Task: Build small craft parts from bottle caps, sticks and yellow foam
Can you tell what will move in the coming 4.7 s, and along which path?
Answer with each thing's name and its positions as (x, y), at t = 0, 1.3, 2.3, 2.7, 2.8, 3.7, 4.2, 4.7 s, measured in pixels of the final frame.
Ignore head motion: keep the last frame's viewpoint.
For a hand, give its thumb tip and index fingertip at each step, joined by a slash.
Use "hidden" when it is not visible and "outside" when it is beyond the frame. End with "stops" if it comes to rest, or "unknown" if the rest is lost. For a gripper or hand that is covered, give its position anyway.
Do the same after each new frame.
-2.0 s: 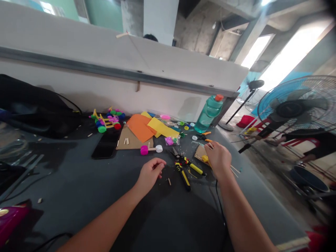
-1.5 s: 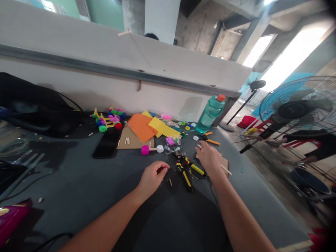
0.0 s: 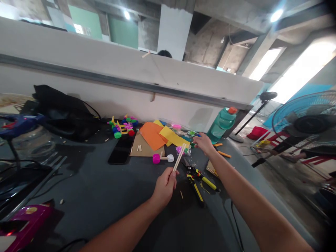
wooden chopstick: (178, 159) (205, 176) (188, 170) (173, 167) (174, 168) (171, 171) stops
wooden chopstick: (180, 160) (207, 175) (198, 185) stops
left hand: (176, 172)/(178, 175) (188, 187)/(190, 193) (160, 156)/(160, 151) (160, 158)/(162, 152) (161, 158)/(162, 150) (157, 161)/(161, 148) stops
right hand: (193, 138)/(193, 136) (199, 169)/(197, 174) (185, 165)/(184, 151) (168, 158)/(165, 152) (169, 159)/(166, 152) (166, 162)/(164, 154) stops

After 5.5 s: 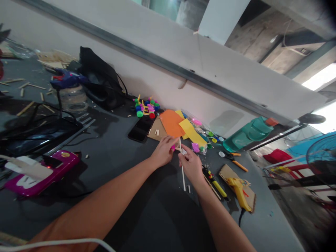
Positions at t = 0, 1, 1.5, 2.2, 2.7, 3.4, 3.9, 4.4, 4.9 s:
wooden chopstick: (182, 165) (183, 164) (183, 164) (183, 164) (188, 163) (194, 161) (230, 190) (229, 201) (225, 201)
left hand: (170, 150)/(179, 139) (170, 149)/(179, 139) (170, 149)/(179, 139) (170, 150)/(179, 139) (171, 148)/(177, 136) (171, 146)/(176, 136) (195, 165)/(198, 163) (203, 187)/(203, 188) (202, 186)/(200, 188)
right hand: (180, 154)/(180, 145) (181, 153)/(181, 148) (181, 153)/(181, 148) (181, 153)/(181, 148) (184, 151)/(183, 146) (189, 149)/(188, 143) (223, 185)/(211, 179) (220, 195)/(209, 188) (217, 197)/(206, 188)

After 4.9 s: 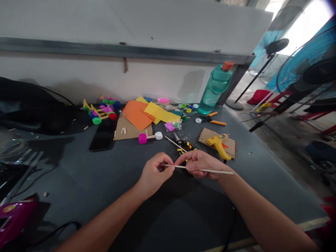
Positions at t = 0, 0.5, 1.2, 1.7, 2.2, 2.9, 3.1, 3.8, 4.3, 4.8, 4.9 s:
wooden chopstick: (195, 169) (187, 166) (185, 165) (193, 154) (180, 147) (168, 140) stops
pink and white bottle-cap wheel assembly: (150, 137) (150, 137) (150, 137) (152, 138) (151, 152) (149, 154) stops
left hand: (173, 166)/(172, 168) (171, 166)/(171, 169) (171, 166)/(172, 166) (148, 140)/(145, 134) (145, 146)/(154, 139) (142, 141)/(147, 140) (143, 142)/(147, 141) (144, 143)/(146, 143) (144, 143)/(145, 144) (141, 142)/(144, 144) (140, 143)/(144, 144)
right hand: (185, 169)/(176, 166) (189, 167)/(180, 164) (179, 167)/(176, 167) (187, 154)/(186, 155) (176, 147)/(174, 147) (163, 141)/(161, 142) (162, 142)/(160, 143) stops

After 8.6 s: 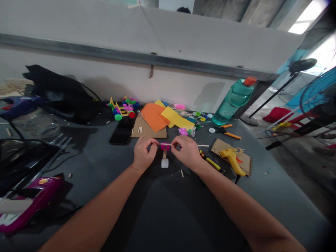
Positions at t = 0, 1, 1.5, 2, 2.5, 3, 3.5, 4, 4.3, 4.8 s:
wooden chopstick: (183, 145) (183, 145) (184, 146) (175, 131) (146, 115) (152, 118) (187, 141) (174, 133) (171, 131) (172, 130)
wooden chopstick: hidden hidden hidden (194, 156) (194, 156) (194, 156) (194, 156) (192, 152) (199, 135) (201, 132)
pink and white bottle-cap wheel assembly: (165, 155) (165, 155) (165, 155) (165, 155) (159, 151) (148, 130) (150, 128) stops
left hand: (155, 143)/(158, 146) (163, 147)/(165, 142) (165, 149)/(167, 148) (155, 139)/(156, 140) (135, 130)/(136, 131) (139, 132)/(140, 132) (168, 148)/(168, 151) (159, 142)/(159, 143) stops
right hand: (174, 146)/(174, 148) (172, 146)/(172, 149) (171, 147)/(171, 150) (176, 142)/(175, 136) (162, 158)/(164, 154) (156, 138)/(160, 132) (206, 170)/(216, 163) (208, 162)/(205, 163) (208, 137)/(204, 136) (204, 132)/(202, 127)

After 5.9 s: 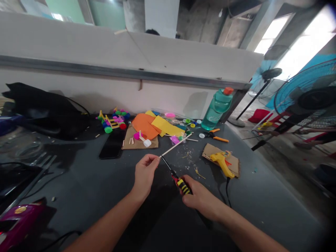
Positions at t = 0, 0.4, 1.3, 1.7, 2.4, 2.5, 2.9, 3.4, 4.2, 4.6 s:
left hand: (159, 158)/(159, 160) (159, 156)/(160, 160) (160, 157)/(162, 160) (160, 155)/(161, 163) (161, 157)/(161, 162) (161, 157)/(162, 161) (162, 155)/(164, 160) (161, 156)/(165, 157) stops
right hand: (186, 199)/(182, 190) (184, 196)/(179, 188) (184, 195)/(181, 189) (184, 193)/(180, 187) (183, 195)/(178, 189) (183, 195)/(178, 188) (182, 194)/(179, 187) stops

